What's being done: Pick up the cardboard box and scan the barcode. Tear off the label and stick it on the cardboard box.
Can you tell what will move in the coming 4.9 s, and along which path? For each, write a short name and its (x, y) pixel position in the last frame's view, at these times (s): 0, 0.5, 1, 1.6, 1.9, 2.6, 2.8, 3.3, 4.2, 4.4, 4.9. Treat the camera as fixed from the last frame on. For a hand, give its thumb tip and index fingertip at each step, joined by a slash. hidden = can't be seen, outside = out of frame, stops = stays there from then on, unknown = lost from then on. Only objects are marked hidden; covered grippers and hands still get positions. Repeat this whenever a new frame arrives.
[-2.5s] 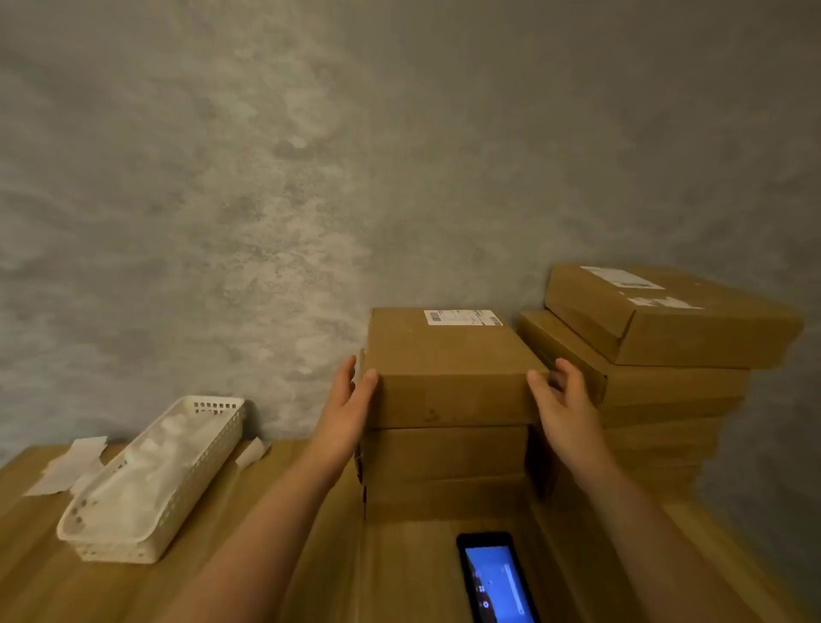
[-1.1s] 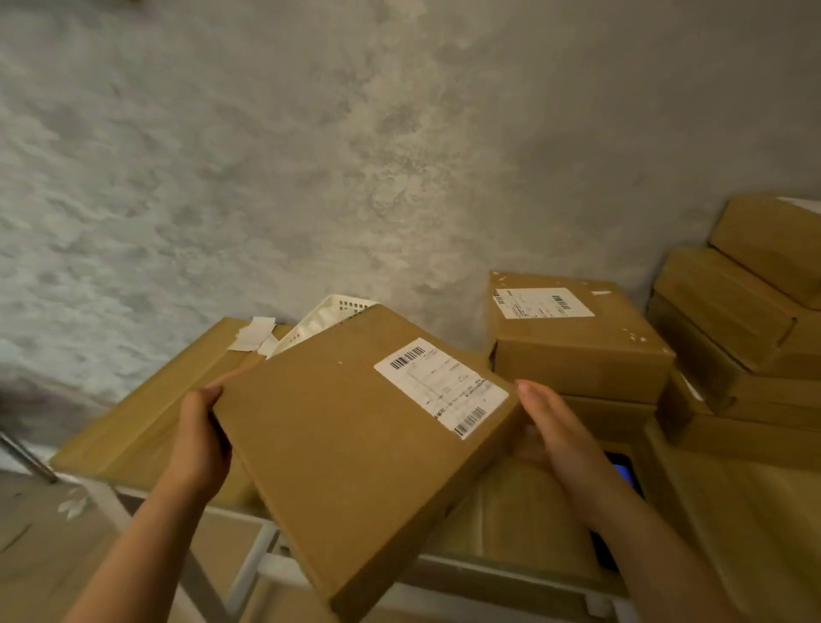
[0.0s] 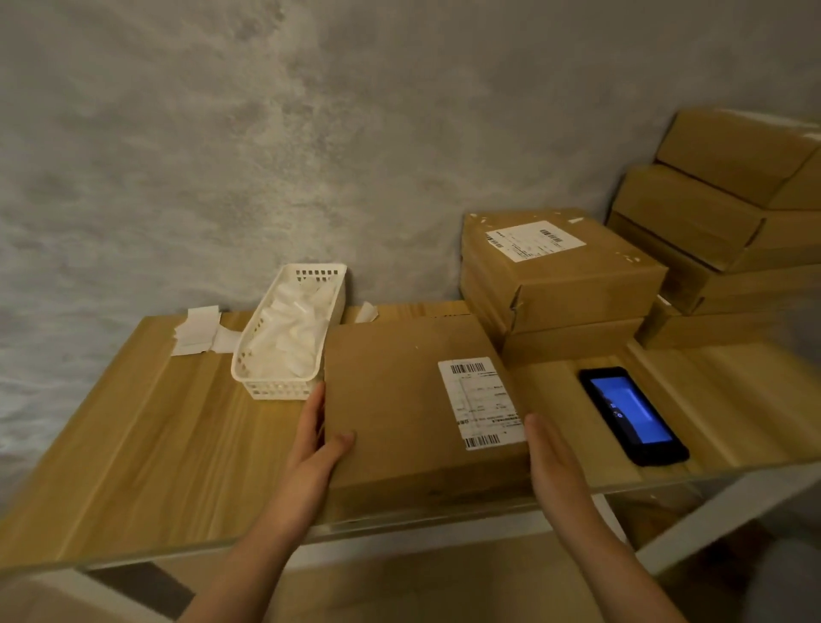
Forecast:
black handheld barcode scanner: (631, 414) (625, 410) (615, 410) (559, 412) (558, 418) (567, 418) (584, 418) (580, 427) (599, 428) stops
left hand: (354, 427)/(328, 378) (413, 403)/(396, 362) (426, 405)/(399, 360) (423, 406)/(397, 361) (419, 407)/(396, 362) (419, 407)/(396, 362) (420, 405)/(397, 362) (414, 401)/(394, 370) (192, 378)/(197, 374) (183, 349)/(186, 336) (195, 336)/(189, 346)
right hand: (530, 415)/(508, 412) (591, 414)/(639, 368) (598, 429)/(619, 371) (547, 436)/(563, 358) (548, 445)/(558, 352) (565, 445)/(579, 374) (574, 437)/(602, 400) (571, 449)/(608, 408) (320, 372)/(335, 333) (321, 374)/(332, 340) (320, 375)/(330, 344)

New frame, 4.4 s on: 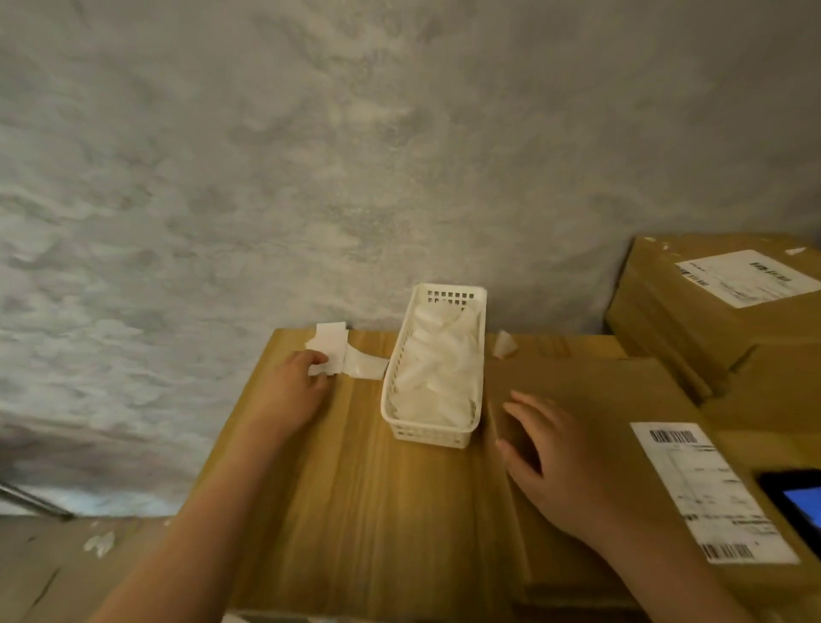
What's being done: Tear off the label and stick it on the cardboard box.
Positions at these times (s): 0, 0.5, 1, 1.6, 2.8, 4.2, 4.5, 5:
white sticker label with red print: hidden (323, 341) (340, 322) (640, 471) (716, 503) (716, 538) (741, 555) (689, 545)
left hand: (323, 373)/(323, 358) (331, 358)/(323, 367) (329, 327)/(338, 325) (566, 480)/(603, 478) (630, 475)/(644, 506) (687, 535)/(684, 536) (726, 548)/(716, 545) (672, 532)/(663, 532)
right hand: (496, 434)/(499, 390) (496, 436)/(497, 393) (510, 426)/(506, 388) (653, 469)/(628, 462) (734, 500)/(718, 479) (739, 508)/(760, 456) (765, 573)/(749, 574) (698, 532)/(679, 545)

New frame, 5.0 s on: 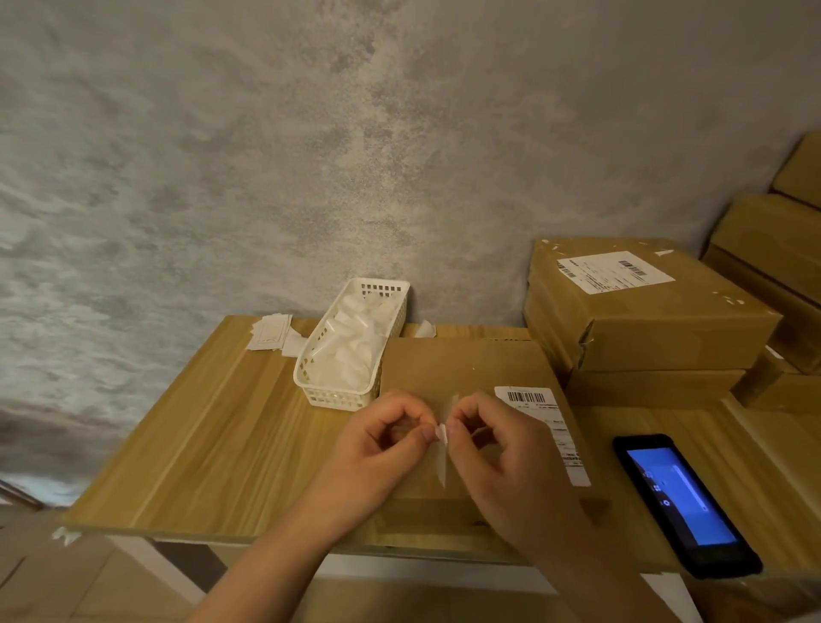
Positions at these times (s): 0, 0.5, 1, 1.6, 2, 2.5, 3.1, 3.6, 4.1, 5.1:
white sticker label with red print: (445, 437) (476, 364) (459, 349) (473, 359) (469, 376) (460, 421) (447, 460) (445, 469) stops
translucent label backing paper: (440, 439) (289, 324) (369, 290) hidden hidden hidden hidden hidden hidden hidden
left hand: (434, 428)/(439, 434) (274, 336)/(283, 341) (363, 279)/(356, 287) (377, 290)/(386, 293) (467, 390)/(465, 378) (419, 411)/(433, 416) (406, 447)/(410, 449) (412, 461)/(398, 438) (409, 461)/(395, 444) (361, 436)/(372, 421)
right hand: (442, 422)/(440, 438) (509, 358)/(494, 367) (476, 327)/(467, 331) (491, 337)/(480, 338) (478, 358)/(469, 367) (502, 413)/(514, 413) (485, 457)/(495, 473) (477, 460)/(491, 477) (475, 467)/(498, 474) (603, 442)/(591, 427)

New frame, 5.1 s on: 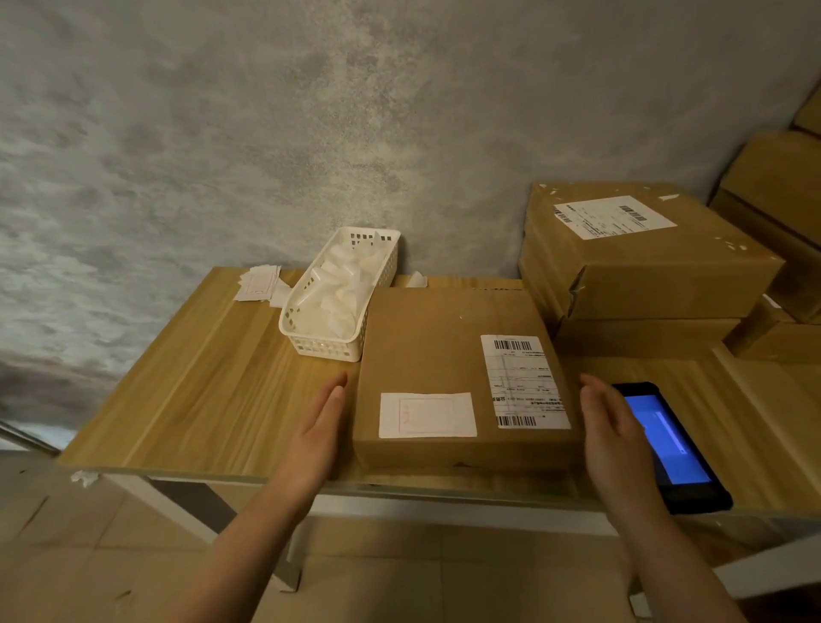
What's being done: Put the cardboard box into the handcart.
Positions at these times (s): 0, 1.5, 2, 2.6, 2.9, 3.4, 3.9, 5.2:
cardboard box with shipping label: (462, 376) outside outside outside outside outside outside outside
white sticker label with red print: (427, 415) outside outside outside outside outside outside outside
left hand: (342, 382)/(355, 368) outside outside outside outside outside outside outside
right hand: (585, 388)/(575, 373) outside outside outside outside outside outside outside

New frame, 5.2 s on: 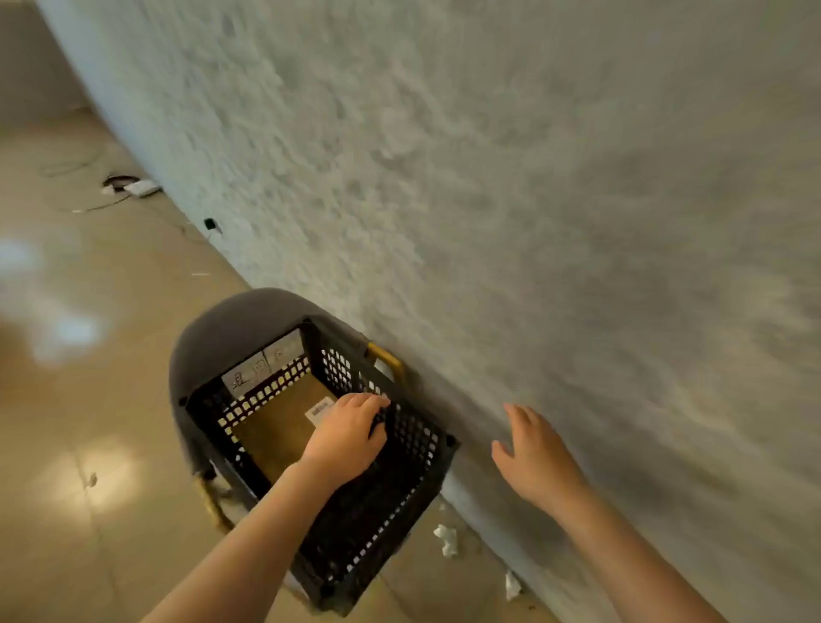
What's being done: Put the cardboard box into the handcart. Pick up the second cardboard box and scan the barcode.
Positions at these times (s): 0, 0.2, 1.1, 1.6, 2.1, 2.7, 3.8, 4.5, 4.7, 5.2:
left hand: (385, 420)/(390, 393) (498, 477)/(507, 449) unknown
right hand: (492, 436)/(505, 402) (639, 531)/(657, 487) unknown

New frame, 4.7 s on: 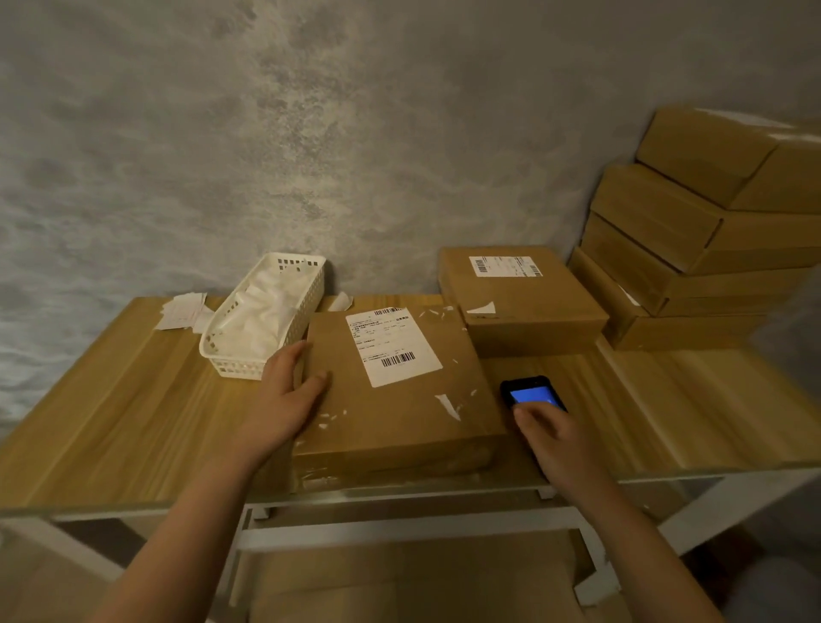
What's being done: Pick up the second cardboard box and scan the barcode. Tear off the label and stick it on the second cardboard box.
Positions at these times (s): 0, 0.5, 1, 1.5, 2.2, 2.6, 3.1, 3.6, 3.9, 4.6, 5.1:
black handheld barcode scanner: (539, 414) (541, 426) (548, 413) (494, 386) (491, 404) (496, 404) (533, 396) (539, 422) (541, 421) stops
left hand: (326, 368)/(307, 339) (365, 381)/(345, 348) (365, 382)/(345, 348) (366, 383)/(346, 349) (365, 383)/(347, 350) (366, 382)/(346, 348) (366, 383)/(346, 348) (366, 385)/(347, 351) (367, 377)/(349, 357) (182, 346)/(189, 342) (170, 326)/(177, 330)
right hand: (516, 410)/(507, 408) (517, 461)/(555, 403) (531, 443)/(555, 388) (482, 423)/(496, 341) (485, 443)/(492, 352) (493, 444)/(498, 355) (514, 424)/(536, 371) (520, 454)/(555, 404) (521, 415)/(548, 383) (302, 342)/(312, 310) (297, 334)/(317, 304)

